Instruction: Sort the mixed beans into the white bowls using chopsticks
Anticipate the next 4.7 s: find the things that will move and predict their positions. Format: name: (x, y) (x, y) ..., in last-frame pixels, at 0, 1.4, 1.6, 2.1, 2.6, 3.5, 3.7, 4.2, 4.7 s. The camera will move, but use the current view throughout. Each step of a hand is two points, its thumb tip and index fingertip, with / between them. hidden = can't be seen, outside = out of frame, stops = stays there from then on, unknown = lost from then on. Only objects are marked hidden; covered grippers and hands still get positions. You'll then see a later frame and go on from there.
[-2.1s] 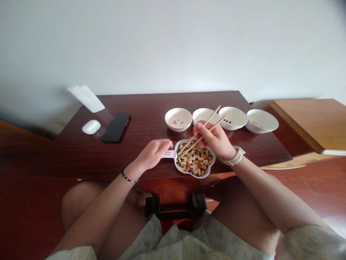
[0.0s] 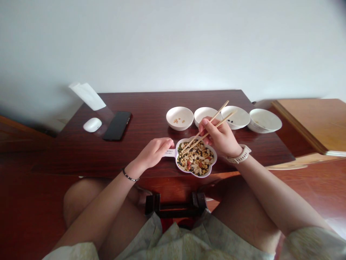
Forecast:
pair of wooden chopsticks: (206, 130) (212, 125) (212, 125) (229, 119) (318, 110) (289, 107) (262, 110) (220, 126) (219, 127)
right hand: (203, 121)/(200, 134) (207, 117)/(203, 130) (208, 116)/(203, 129) (231, 106)/(222, 121) outside/(319, 109) (302, 92)/(282, 106) (267, 95)/(253, 109) (215, 118)/(212, 131) (214, 119)/(210, 132)

